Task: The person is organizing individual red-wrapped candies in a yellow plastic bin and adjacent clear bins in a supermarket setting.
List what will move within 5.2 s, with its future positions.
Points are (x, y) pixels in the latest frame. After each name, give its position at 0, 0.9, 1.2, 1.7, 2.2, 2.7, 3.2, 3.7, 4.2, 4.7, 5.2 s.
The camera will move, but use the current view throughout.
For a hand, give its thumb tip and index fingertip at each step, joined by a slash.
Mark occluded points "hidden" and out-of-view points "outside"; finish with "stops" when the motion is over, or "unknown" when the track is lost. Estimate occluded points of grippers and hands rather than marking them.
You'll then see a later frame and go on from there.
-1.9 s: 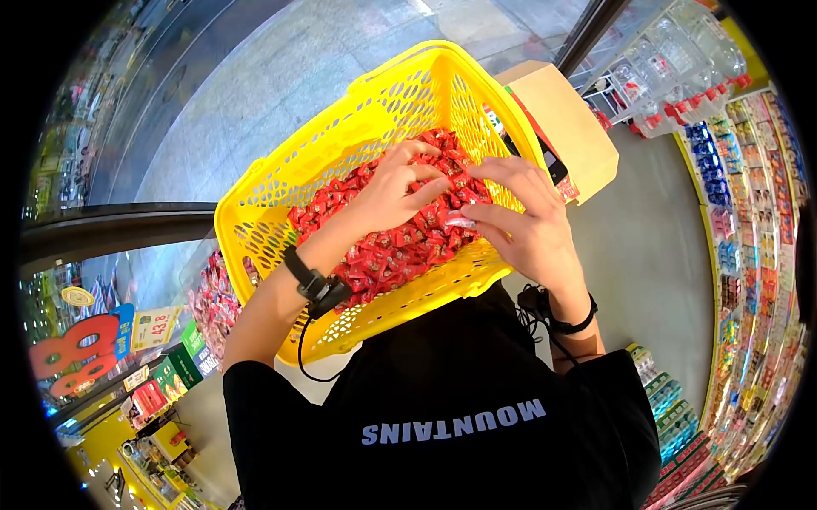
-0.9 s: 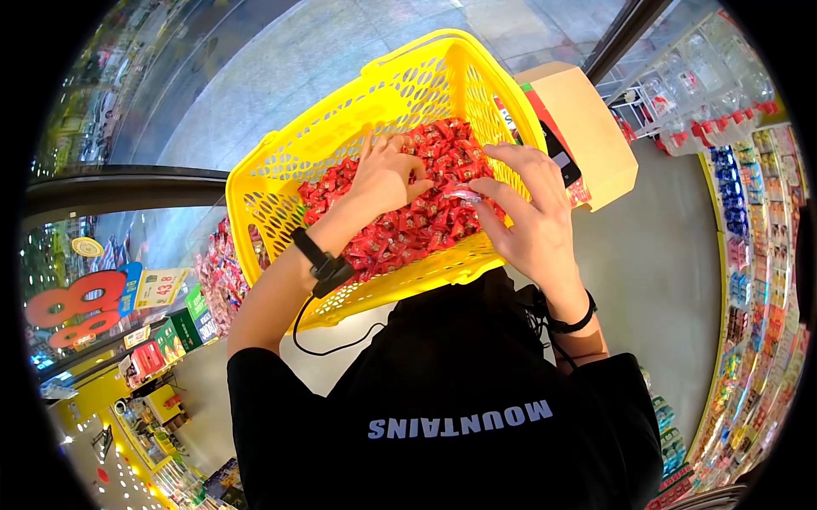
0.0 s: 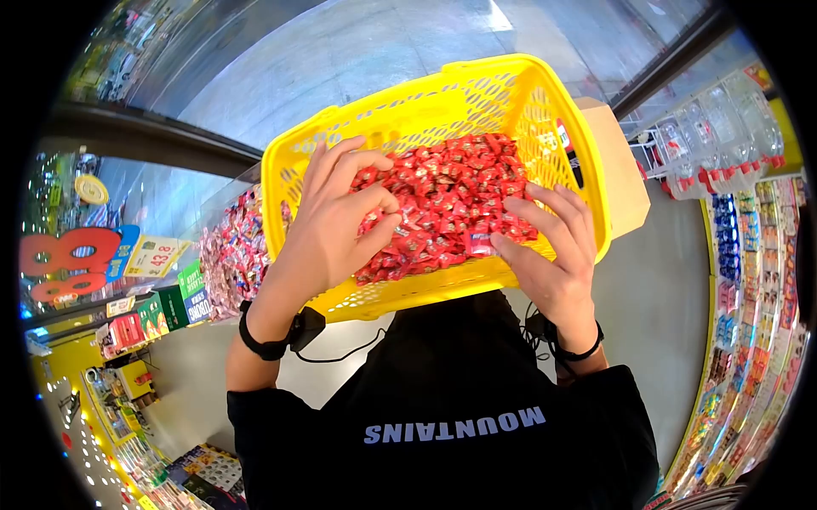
pink and blue wrapped candy: hidden hidden hidden hidden hidden hidden hidden (416, 191) (471, 237) (484, 243) (299, 255)
blue and white wrapped candy: hidden hidden hidden hidden hidden hidden hidden hidden (492, 234) (504, 245) (411, 239)
left hand: (389, 220)/(383, 214) (251, 308)/(247, 305) (262, 302)/(259, 299) (242, 285)/(241, 274) (337, 245)/(352, 221) (409, 185)/(405, 174) (403, 183)/(397, 181) (419, 202)/(419, 191) (466, 246)/(472, 230) (478, 264)/(477, 233) (291, 263)/(282, 259)
right hand: (505, 245)/(504, 237) (275, 312)/(275, 306) (272, 310)/(269, 301) (322, 311)/(310, 297) (516, 244)/(513, 229) (516, 236)/(519, 214) (516, 229)/(519, 207) (515, 238)/(518, 214) (517, 241)/(515, 224) (515, 254)/(513, 238) (439, 265)/(430, 244)

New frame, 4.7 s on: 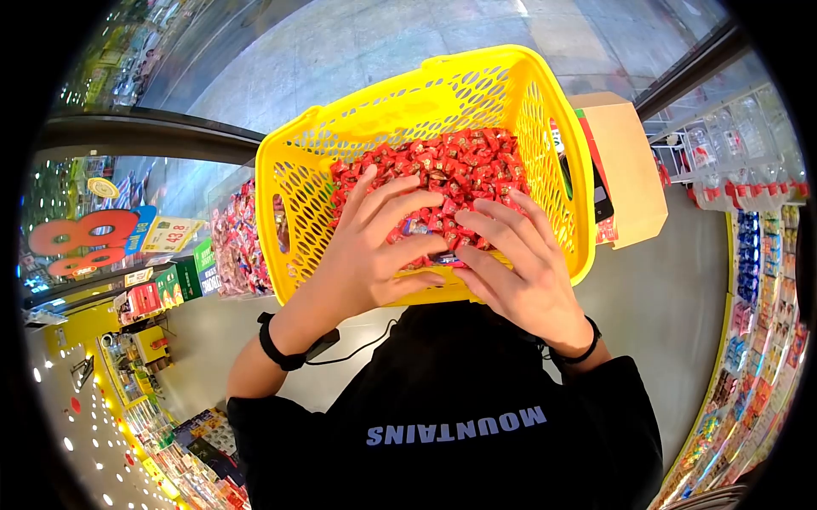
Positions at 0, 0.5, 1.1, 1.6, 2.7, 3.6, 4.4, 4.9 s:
pink and blue wrapped candy: (442, 258) (279, 252) hidden hidden hidden hidden hidden hidden
blue and white wrapped candy: (458, 263) (376, 246) hidden hidden (381, 234) hidden (262, 275) hidden
left hand: (435, 277)/(433, 247) (272, 258)/(265, 254) (250, 255)/(234, 241) (257, 259)/(243, 247) (259, 260)/(249, 251) (263, 265)/(255, 261) (262, 280)/(253, 273) (265, 260)/(261, 260)
right hand: (471, 272)/(467, 256) (401, 272)/(390, 253) (360, 257)/(361, 243) (424, 232)/(431, 216) (393, 242)/(388, 227) (382, 263)/(394, 235) (265, 281)/(262, 265) (380, 270)/(357, 254)

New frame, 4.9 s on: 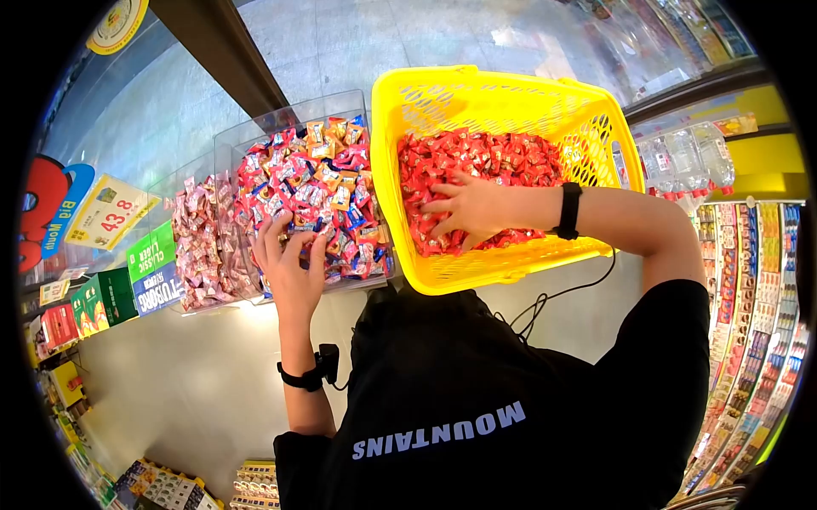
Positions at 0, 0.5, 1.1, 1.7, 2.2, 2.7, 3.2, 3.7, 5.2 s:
pale pink wrapped candy: hidden hidden hidden hidden hidden (541, 167) (361, 184) hidden hidden
left hand: (319, 239)/(310, 239) (321, 234)/(311, 236) (338, 224)/(325, 190) (575, 146)/(575, 137) (474, 180)/(475, 166) (540, 162)/(533, 159) (337, 193)/(332, 186) (207, 259)/(199, 259) (348, 222)/(335, 203)
right hand: (470, 251)/(435, 236) (503, 249)/(464, 233) (569, 237)/(559, 199) (600, 213)/(603, 198) (600, 215)/(603, 196) (598, 215)/(600, 197) (593, 211)/(594, 196) (501, 200)/(500, 188) (494, 174)/(491, 167)

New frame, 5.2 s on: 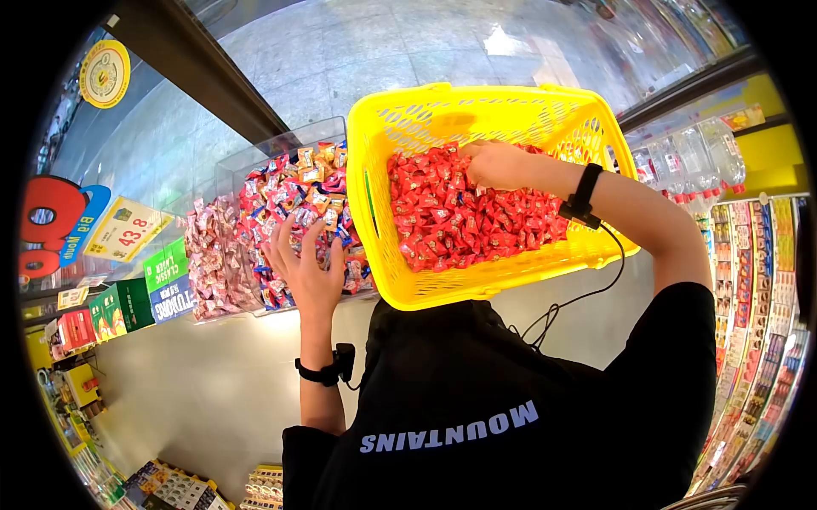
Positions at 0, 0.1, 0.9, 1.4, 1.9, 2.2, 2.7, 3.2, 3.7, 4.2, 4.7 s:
blue and orange wrapped candy: hidden hidden hidden hidden hidden hidden hidden (397, 236) (313, 232) hidden hidden
left hand: (336, 242)/(322, 225) (335, 244)/(321, 226) (295, 227)/(288, 226) (304, 236)/(301, 229) (317, 239)/(318, 231) (328, 235)/(328, 227) (327, 245)/(329, 237) (368, 271)/(352, 232) (314, 243)/(298, 231) (287, 250)/(274, 231) (334, 247)/(306, 207)
right hand: (482, 188)/(479, 181) (473, 188)/(471, 180) (457, 191)/(449, 181) (471, 205)/(467, 187) (467, 201)/(466, 193) (454, 224)/(445, 215) (457, 220)/(448, 214) (423, 245)/(407, 236) (438, 214)/(424, 201) (435, 217)/(414, 201) (425, 218)/(426, 209)

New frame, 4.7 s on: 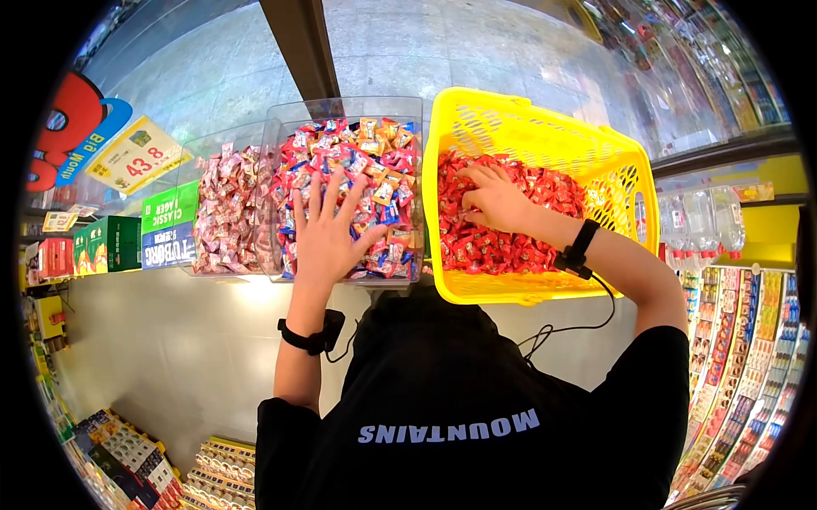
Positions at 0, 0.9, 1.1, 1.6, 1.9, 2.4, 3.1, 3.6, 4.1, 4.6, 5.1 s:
pink and white wrapped candy: (464, 215) (463, 225) (464, 220) (403, 180) hidden hidden hidden hidden hidden hidden hidden
pale pink wrapped candy: hidden hidden hidden hidden hidden hidden hidden hidden (495, 195) (472, 254) (224, 232)
left hand: (381, 226)/(363, 177) (441, 236)/(456, 211) (438, 231)/(451, 211) (391, 187)/(390, 178) (377, 191)/(376, 163) (407, 195)/(411, 172) (467, 218)/(462, 199) (379, 197)/(362, 189) (406, 224)/(399, 189) (463, 262)/(462, 241) (231, 229)/(217, 222)
right hand: (467, 219)/(470, 210) (478, 227)/(482, 216) (480, 219)/(479, 210) (487, 201)/(488, 192) (496, 201)/(490, 188) (500, 184)/(504, 180) (484, 206)/(475, 193) (506, 197)/(508, 188) (516, 204)/(508, 193) (509, 252)/(494, 244) (499, 225)/(485, 214)

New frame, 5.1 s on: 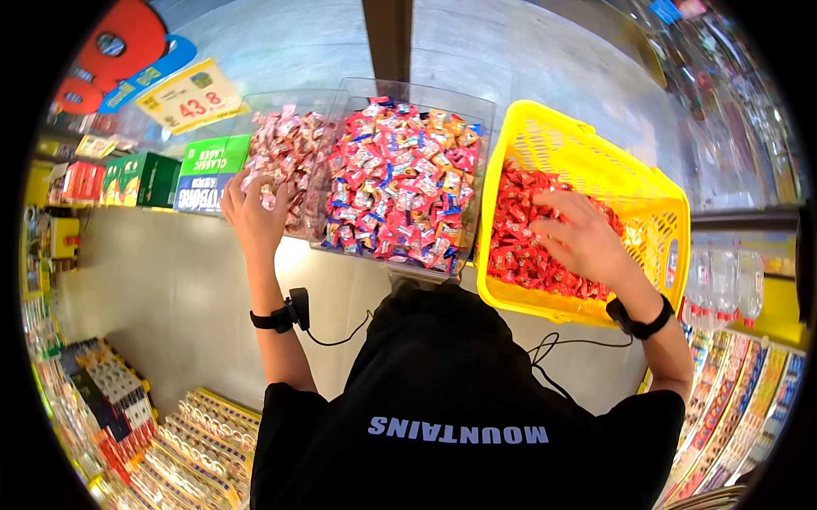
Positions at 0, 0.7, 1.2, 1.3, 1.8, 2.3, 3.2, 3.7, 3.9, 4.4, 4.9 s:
left hand: (280, 188)/(267, 178) (437, 210)/(439, 165) (439, 210)/(437, 167) (439, 210)/(437, 167) (439, 210)/(437, 168) (439, 210)/(436, 169) (514, 235)/(510, 214) (428, 187)/(421, 180) (412, 195)/(404, 190) stops
right hand: (547, 241)/(537, 228) (553, 220)/(546, 201) (543, 222)/(546, 205) (543, 225)/(546, 209) (534, 220)/(532, 204) (519, 243)/(519, 228) (523, 207)/(512, 207) (536, 224)/(533, 213) (551, 225)/(552, 218) (565, 236)/(564, 218) (539, 230)/(540, 217)

